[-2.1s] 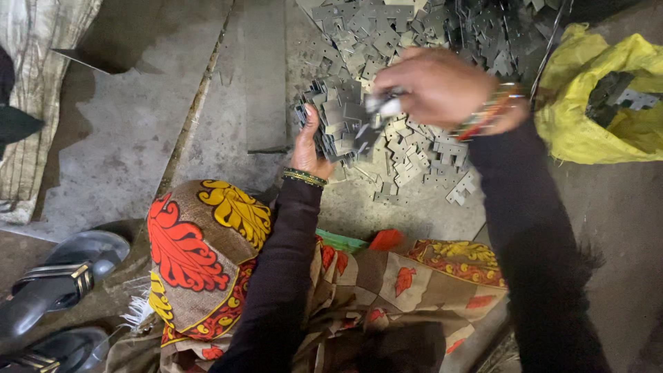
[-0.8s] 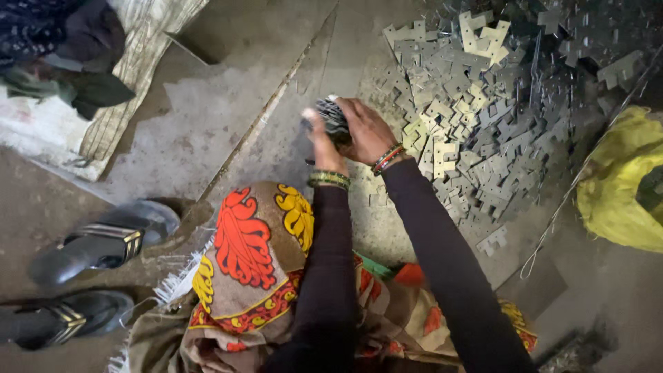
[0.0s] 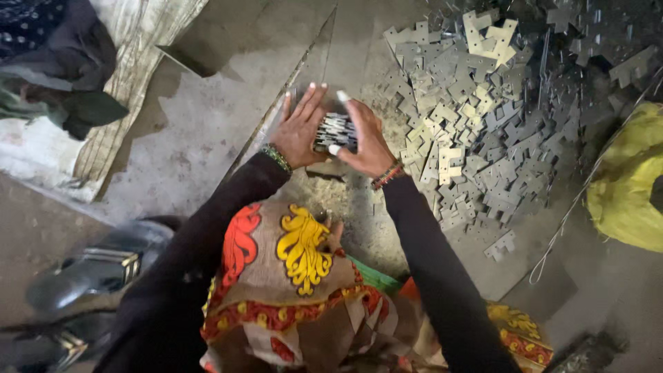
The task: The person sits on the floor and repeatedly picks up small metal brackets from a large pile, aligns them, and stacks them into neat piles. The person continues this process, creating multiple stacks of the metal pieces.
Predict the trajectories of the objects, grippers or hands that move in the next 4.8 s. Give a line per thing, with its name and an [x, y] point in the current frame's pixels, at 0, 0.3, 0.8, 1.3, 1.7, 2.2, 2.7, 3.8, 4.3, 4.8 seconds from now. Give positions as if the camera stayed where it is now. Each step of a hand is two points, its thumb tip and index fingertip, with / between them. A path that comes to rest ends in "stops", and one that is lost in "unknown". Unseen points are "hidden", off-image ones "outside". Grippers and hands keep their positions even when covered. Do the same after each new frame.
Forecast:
stack of metal brackets: [336, 133] [341, 135] [337, 139] [339, 134] [338, 133] [338, 131] [340, 123] [342, 119] [356, 84] [374, 42]
left hand: [326, 164]/[327, 111] [332, 169]/[329, 106] [331, 169]/[325, 103] [335, 167]/[329, 113] [333, 167]/[321, 101] [338, 161]/[327, 107] [338, 157]/[328, 99] [343, 151]/[329, 103] [350, 161]/[318, 93] [330, 155]/[319, 108]
right hand: [339, 149]/[346, 95] [402, 122]/[395, 96] [394, 115]/[381, 95] [396, 120]/[386, 95] [398, 122]/[383, 96] [408, 116]/[383, 92] [403, 115]/[387, 95] [345, 142]/[364, 97] unknown

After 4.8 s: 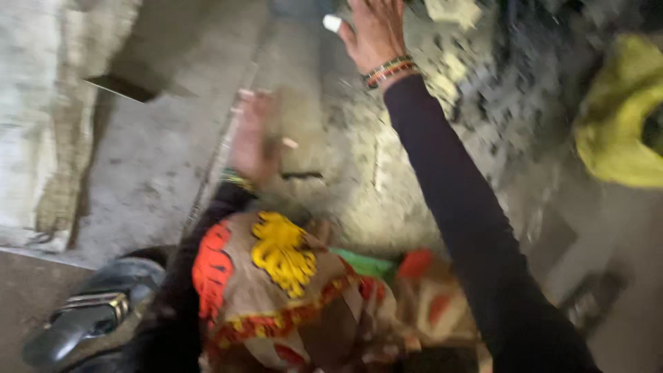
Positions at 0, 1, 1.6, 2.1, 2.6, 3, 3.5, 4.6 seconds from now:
stack of metal brackets: [300, 8] [402, 51] stops
stack of metal brackets: hidden hidden hidden hidden [405, 184] [409, 194] [394, 210] [408, 197]
left hand: [284, 138]/[260, 91] [384, 175]/[380, 171] [387, 160]/[386, 165] [388, 158]/[392, 162] [403, 154]/[415, 157] [405, 161]/[420, 179] [403, 178]/[405, 191] [402, 172]/[412, 182]
right hand: [365, 42]/[370, 6] [427, 201]/[444, 179] [441, 204]/[447, 195] [433, 199]/[437, 178] [424, 195]/[440, 180] [439, 203]/[438, 196] [432, 219]/[434, 202] [455, 184]/[458, 166]

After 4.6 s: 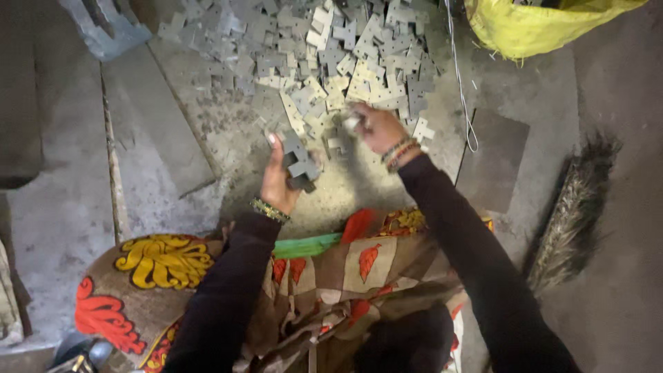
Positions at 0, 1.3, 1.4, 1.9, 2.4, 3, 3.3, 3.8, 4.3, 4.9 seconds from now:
stack of metal brackets: [298, 163] [293, 152] [290, 154] [291, 160] [299, 160] [307, 160] [309, 154] [315, 163] [290, 152] [284, 148]
left hand: [273, 143]/[301, 146] [283, 134]/[301, 139] [286, 134]/[302, 137] [298, 149]/[304, 140] [300, 142]/[311, 144] [285, 133]/[323, 144] [290, 132]/[325, 138] [305, 137]/[330, 145] [277, 131]/[295, 135] [263, 122]/[287, 126]
right hand: [362, 127]/[360, 107] [358, 109]/[347, 94] [363, 108]/[355, 97] [451, 56]/[447, 55] [377, 113]/[381, 101] [381, 156]/[371, 144] [375, 146]/[380, 141] [397, 145]/[401, 128] [347, 123]/[356, 98] [324, 116]/[342, 103]

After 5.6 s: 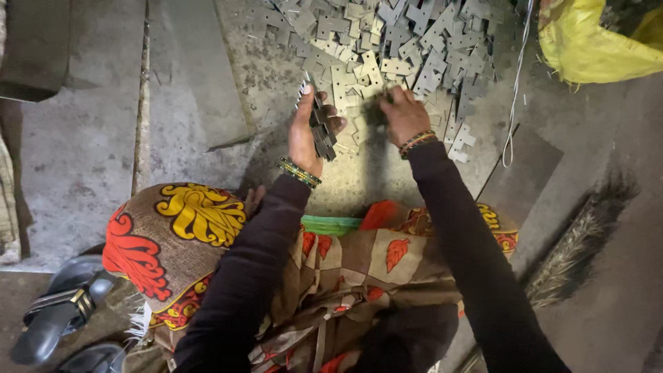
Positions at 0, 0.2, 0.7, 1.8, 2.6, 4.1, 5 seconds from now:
stack of metal brackets: [318, 119] [322, 126] [332, 127] [343, 146] [347, 144] [338, 163] [328, 131]
left hand: [303, 90]/[323, 98] [313, 96]/[331, 107] [325, 100]/[343, 109] [343, 115]/[361, 124] [345, 114]/[365, 126] [351, 143]/[353, 151] [340, 124]/[333, 122]
right hand: [391, 128]/[378, 101] [392, 129]/[398, 114] [411, 151]/[408, 125] [422, 107]/[427, 92] [409, 125]/[415, 104] [402, 135]/[389, 128] [344, 157]/[344, 131]

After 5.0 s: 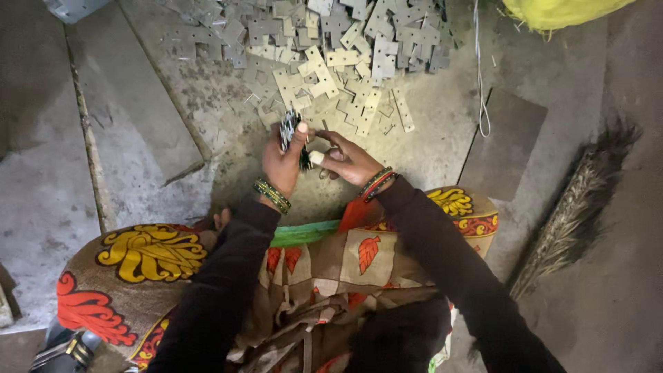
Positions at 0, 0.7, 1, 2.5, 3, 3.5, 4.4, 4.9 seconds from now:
stack of metal brackets: [294, 139] [280, 135] [292, 151] [298, 132] [296, 136] [302, 136] [295, 136] [297, 132]
left hand: [304, 130]/[300, 128] [294, 122]/[289, 126] [282, 121]/[305, 130] [275, 112]/[306, 109] [273, 113]/[305, 108] [292, 116]/[315, 112] [283, 115]/[302, 109] [273, 111]/[306, 108]
right hand: [317, 162]/[316, 134] [390, 126]/[401, 111] [334, 147]/[339, 118] [378, 64]/[408, 45] [356, 114]/[347, 92] [417, 33]/[404, 27] [361, 94]/[383, 64] [361, 107]/[345, 91]

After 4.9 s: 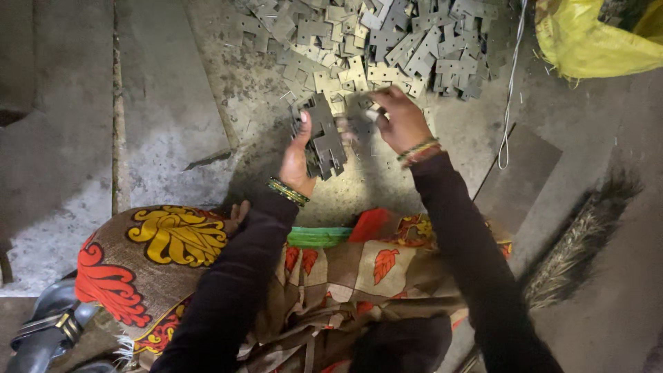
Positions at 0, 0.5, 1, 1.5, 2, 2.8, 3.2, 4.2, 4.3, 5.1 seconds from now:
left hand: [304, 114]/[333, 115] [317, 118]/[328, 116] [317, 121]/[329, 115] [305, 121]/[328, 112] [286, 114]/[326, 103] [318, 114]/[339, 104] [313, 115]/[341, 104] [328, 120]/[348, 107] [330, 117]/[337, 103] [310, 111]/[332, 107]
right hand: [383, 120]/[370, 102] [379, 134]/[381, 114] [423, 62]/[408, 61] [458, 58]/[491, 35] [383, 120]/[404, 89] [421, 109]/[420, 106] [433, 102]/[424, 97] [412, 110]/[423, 104] [410, 109]/[417, 106] [402, 109]/[398, 100]

